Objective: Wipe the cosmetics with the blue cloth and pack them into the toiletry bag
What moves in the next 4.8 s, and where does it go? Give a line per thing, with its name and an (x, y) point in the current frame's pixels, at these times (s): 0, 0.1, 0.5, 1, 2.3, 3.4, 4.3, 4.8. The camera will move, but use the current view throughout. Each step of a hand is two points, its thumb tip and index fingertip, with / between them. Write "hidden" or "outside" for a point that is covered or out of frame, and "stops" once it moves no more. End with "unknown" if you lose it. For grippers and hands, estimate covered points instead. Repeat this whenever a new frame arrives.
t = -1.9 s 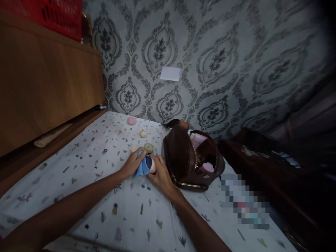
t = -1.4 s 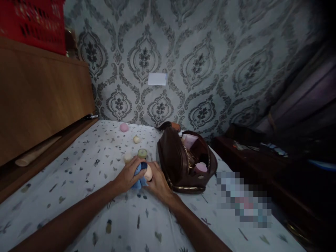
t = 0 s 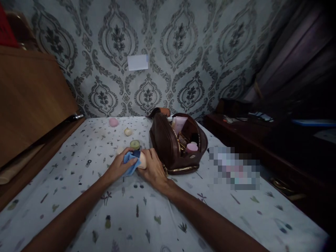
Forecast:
blue cloth: (130, 164) (131, 166) (127, 164) (124, 164) (125, 163) (125, 170) (162, 111) (161, 118)
cream jar with dark blue lid: (139, 158) (139, 158) (138, 159) (136, 163) (134, 164) (136, 154) (184, 105) (177, 104)
left hand: (137, 158)/(136, 152) (137, 160)/(137, 150) (134, 161)/(135, 150) (130, 157)/(134, 152) (130, 151)/(131, 154) (133, 155)/(129, 150) (169, 110)/(168, 109) (170, 117)/(169, 118)
right hand: (139, 165)/(139, 154) (138, 165)/(140, 150) (132, 168)/(136, 160) (139, 153)/(131, 167) (130, 173)/(131, 155) (132, 166)/(140, 146) (185, 100)/(186, 102) (177, 103)/(183, 99)

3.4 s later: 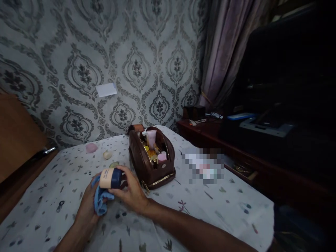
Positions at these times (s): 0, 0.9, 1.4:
blue cloth: (100, 200) (131, 130) (133, 136)
cream jar with dark blue lid: (111, 178) (146, 122) (144, 121)
left hand: (107, 180)/(104, 176) (136, 128)/(137, 127) (140, 133)/(140, 134)
right hand: (107, 193)/(114, 168) (145, 119)/(148, 119) (143, 120)/(148, 116)

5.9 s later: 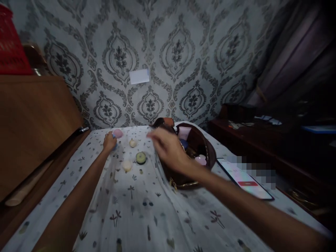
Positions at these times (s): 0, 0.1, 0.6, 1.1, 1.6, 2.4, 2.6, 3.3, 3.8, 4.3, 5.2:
blue cloth: (113, 135) (113, 134) (113, 129) (122, 150) (116, 163) (117, 176) (113, 181) (125, 185) (125, 187) (124, 182) (123, 196)
round pink jar: (118, 133) (118, 133) (121, 139) (125, 149) (121, 158) (119, 179) (118, 182) (132, 184) (131, 190) (133, 184) (131, 181)
left hand: (115, 138)/(113, 132) (115, 137)/(113, 131) (114, 131)/(115, 131) (125, 144)/(125, 147) (117, 156)/(117, 153) (120, 164)/(121, 169) (118, 168)/(118, 171) (130, 172)/(132, 173) (126, 172)/(129, 176) (128, 179)/(133, 166) (124, 173)/(130, 171)
right hand: (155, 139)/(145, 139) (141, 165)/(132, 166) (138, 177)/(133, 179) (137, 180)/(131, 182) (134, 183)/(129, 184) (133, 184)/(128, 184) (127, 191)/(126, 180) (127, 190)/(133, 176) (125, 199)/(130, 179) (135, 174)/(132, 176) (125, 192)/(133, 174)

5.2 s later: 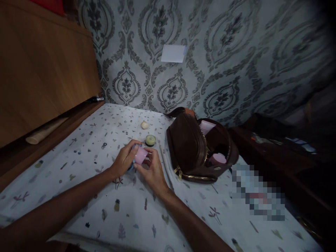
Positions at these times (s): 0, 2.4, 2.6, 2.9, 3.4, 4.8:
blue cloth: (131, 165) hidden (135, 174) (134, 172) (134, 170) (146, 140)
round pink jar: (141, 155) (145, 159) (146, 157) (146, 157) (146, 155) (164, 141)
right hand: (134, 163)/(143, 150) (132, 171)/(144, 149) (135, 167)/(146, 149) (136, 165)/(148, 149) (139, 162)/(147, 147) (155, 150)/(162, 139)

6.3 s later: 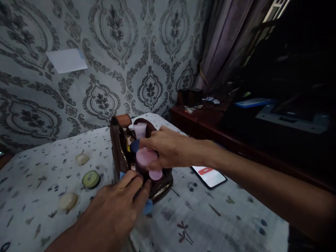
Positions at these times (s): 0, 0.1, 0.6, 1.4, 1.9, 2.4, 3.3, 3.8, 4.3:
blue cloth: (146, 206) (147, 205) (148, 202) (148, 197) (145, 208) (90, 180) (60, 230) (52, 245) (52, 245)
small green and black jar: (91, 180) (91, 180) (91, 180) (91, 180) (91, 180) (90, 188) (87, 209) (81, 212) (79, 226)
left hand: (132, 202)/(152, 183) (132, 202)/(152, 183) (133, 198)/(150, 182) (131, 199)/(145, 184) (130, 203)/(149, 185) (83, 188)/(88, 169) (67, 220)/(73, 209) (35, 225)/(65, 203) (43, 225)/(61, 220)
right hand: (149, 165)/(150, 158) (148, 167)/(152, 159) (148, 161)/(151, 163) (140, 163)/(138, 154) (140, 157)/(142, 154) (84, 249)/outside (75, 217)/(84, 204) (56, 249)/(72, 217) outside/(70, 215)

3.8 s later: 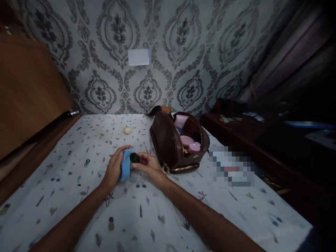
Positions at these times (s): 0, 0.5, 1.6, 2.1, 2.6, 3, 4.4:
left hand: (122, 150)/(130, 148) (125, 152)/(129, 155) (132, 157)/(131, 155) (132, 159)/(134, 152) (131, 156)/(131, 158) (130, 155)/(131, 158) (135, 160)/(130, 156)
right hand: (131, 165)/(133, 157) (134, 166)/(132, 155) (137, 157)/(136, 158) (132, 166)/(130, 153) (135, 169)/(131, 158) (131, 166)/(134, 154) (141, 148)/(134, 164)

